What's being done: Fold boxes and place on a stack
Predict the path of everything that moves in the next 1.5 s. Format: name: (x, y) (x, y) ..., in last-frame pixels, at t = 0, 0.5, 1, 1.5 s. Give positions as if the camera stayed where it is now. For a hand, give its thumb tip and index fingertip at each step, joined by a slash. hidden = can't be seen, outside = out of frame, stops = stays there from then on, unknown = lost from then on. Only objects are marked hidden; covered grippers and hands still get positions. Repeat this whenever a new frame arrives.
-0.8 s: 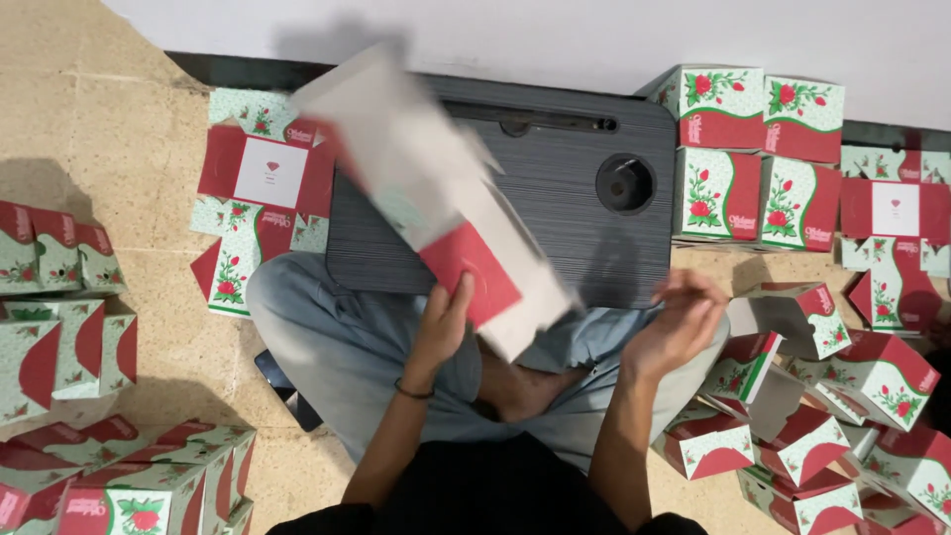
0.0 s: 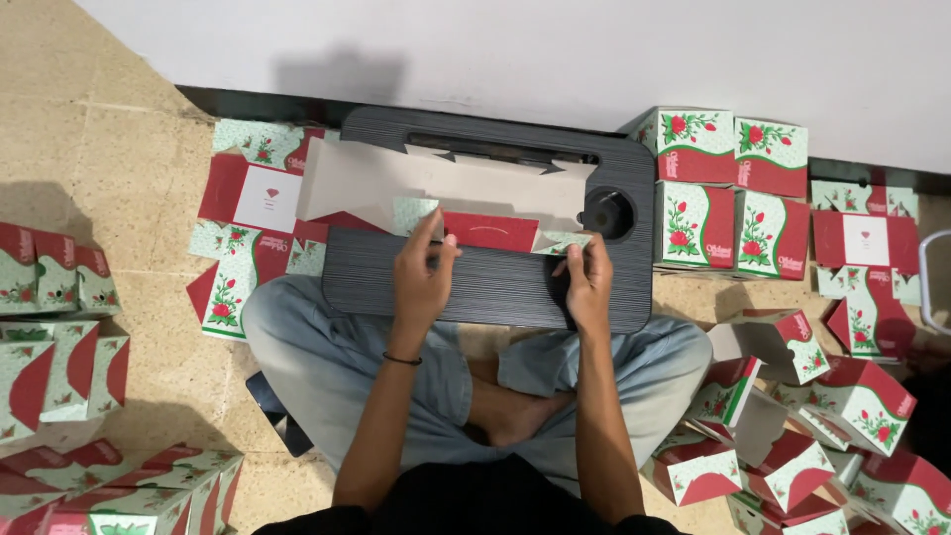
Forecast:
left hand: (452, 240)/(441, 211) (476, 236)/(467, 250) (486, 245)/(473, 263) (483, 250)/(479, 222)
right hand: (577, 242)/(566, 242) (550, 247)/(561, 232) (547, 257)/(543, 247) (546, 256)/(550, 248)

